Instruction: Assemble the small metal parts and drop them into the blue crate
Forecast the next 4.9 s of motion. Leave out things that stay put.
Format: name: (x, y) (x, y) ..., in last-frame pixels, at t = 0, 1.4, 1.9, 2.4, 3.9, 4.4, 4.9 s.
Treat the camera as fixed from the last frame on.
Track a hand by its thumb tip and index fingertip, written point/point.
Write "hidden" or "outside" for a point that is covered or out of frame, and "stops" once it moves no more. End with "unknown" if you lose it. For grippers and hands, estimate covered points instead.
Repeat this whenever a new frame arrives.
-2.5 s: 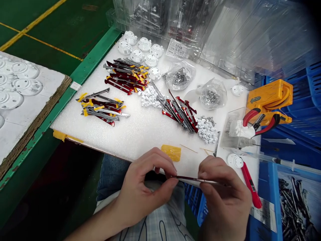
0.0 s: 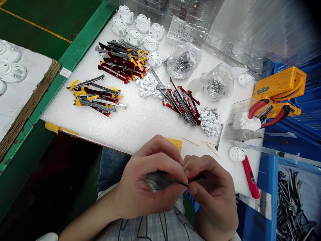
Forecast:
slim red and chrome metal part: (182, 182) (163, 162) (164, 162) (163, 162) (163, 158) stops
wooden toothpick: (190, 141) (194, 143) (175, 145) (180, 146) (172, 159) (185, 150) (173, 158)
left hand: (193, 182)/(185, 189) (167, 161)/(165, 166) (165, 161)/(166, 165) (167, 161)/(164, 164) (170, 155)/(163, 160) (168, 156)/(164, 159) (170, 154)/(163, 159)
right hand: (187, 183)/(184, 178) (195, 146)/(192, 148) (181, 146)/(175, 147) (184, 147)/(181, 148) (180, 154)/(173, 160) (191, 149)/(187, 152) (180, 155)/(176, 158)

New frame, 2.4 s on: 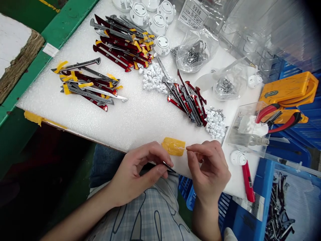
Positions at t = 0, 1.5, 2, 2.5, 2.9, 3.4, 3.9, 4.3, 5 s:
slim red and chrome metal part: (167, 166) (167, 162) stops
wooden toothpick: (184, 148) (176, 163) (190, 154) (177, 162) (177, 162) (192, 142) (194, 144) stops
long needle with black head: hidden hidden hidden hidden hidden hidden (264, 142) (302, 161) (212, 162)
left hand: (170, 165)/(168, 169) (175, 160)/(167, 165) (172, 160)/(168, 164) (176, 159)/(166, 164) (174, 160)/(167, 163) (174, 160)/(167, 165) (167, 159)/(169, 161) (165, 157)/(169, 161) (168, 160)/(169, 163)
right hand: (188, 149)/(185, 151) (185, 157)/(177, 164) (196, 153)/(193, 156) (185, 159)/(181, 162) (186, 158)/(181, 162) (196, 143)/(193, 141) (281, 141)/(285, 143) outside/(313, 165) (244, 163)/(225, 164)

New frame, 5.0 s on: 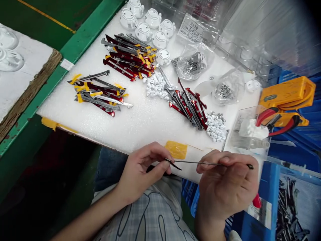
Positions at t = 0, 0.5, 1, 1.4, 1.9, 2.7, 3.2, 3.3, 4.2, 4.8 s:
slim red and chrome metal part: (171, 163) (170, 162) (172, 163) (172, 161) (176, 165) (184, 171) (185, 168) (185, 168) (190, 167) (194, 165)
long needle with black head: (213, 164) (210, 164) (264, 169) outside hidden hidden hidden hidden hidden hidden
left hand: (171, 162)/(172, 164) (172, 163)/(173, 164) (169, 161)/(172, 163) (166, 156)/(171, 162) (179, 162)/(173, 166) (172, 166)/(185, 172) (168, 162)/(177, 170) (170, 163)/(176, 171) (177, 173)/(173, 179) (169, 161)/(176, 171)
right hand: (242, 163)/(225, 165) (234, 163)/(219, 166) (306, 178)/(277, 172) outside unknown

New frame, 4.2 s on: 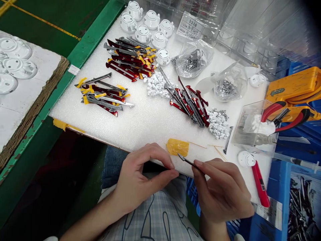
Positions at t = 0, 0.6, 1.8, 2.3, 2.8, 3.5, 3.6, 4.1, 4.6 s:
slim red and chrome metal part: (191, 163) (195, 161) (202, 160) (202, 159) (215, 157) (205, 189) (210, 184) (221, 188) (204, 195)
left hand: (178, 169)/(173, 174) (170, 157)/(177, 166) (168, 152)/(171, 161) (170, 155)/(170, 165) (167, 154)/(176, 164) (171, 162)/(183, 167) (172, 163)/(184, 167) (172, 165)/(185, 171) (177, 169)/(187, 169)
right hand: (192, 164)/(200, 160) (198, 161)/(199, 159) (198, 162)/(199, 161) (196, 160)/(197, 158) (211, 162)/(206, 161) (181, 165)/(177, 166) (183, 166)/(178, 169) (187, 171)/(185, 173) (188, 165)/(183, 174)

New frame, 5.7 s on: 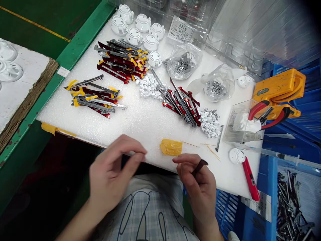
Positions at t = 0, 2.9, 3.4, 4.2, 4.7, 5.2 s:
slim red and chrome metal part: (199, 167) (195, 169) (193, 172) (191, 144) (201, 142) (198, 151)
right hand: (184, 172)/(172, 164) (195, 168)/(183, 172) (193, 170)/(179, 173) (185, 143)/(179, 142) (213, 138)/(201, 140) (191, 150)/(188, 147)

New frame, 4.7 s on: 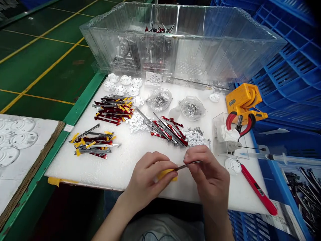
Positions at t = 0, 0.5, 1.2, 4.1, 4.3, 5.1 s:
slim red and chrome metal part: (186, 165) (183, 176) (192, 200) hidden hidden hidden
left hand: (175, 169)/(178, 168) (189, 177)/(191, 174) (203, 210)/(192, 203) (146, 152)/(152, 152) (149, 141)/(156, 139) (152, 132)/(157, 131)
right hand: (190, 161)/(184, 164) (180, 175)/(175, 173) (186, 201)/(181, 200) unknown

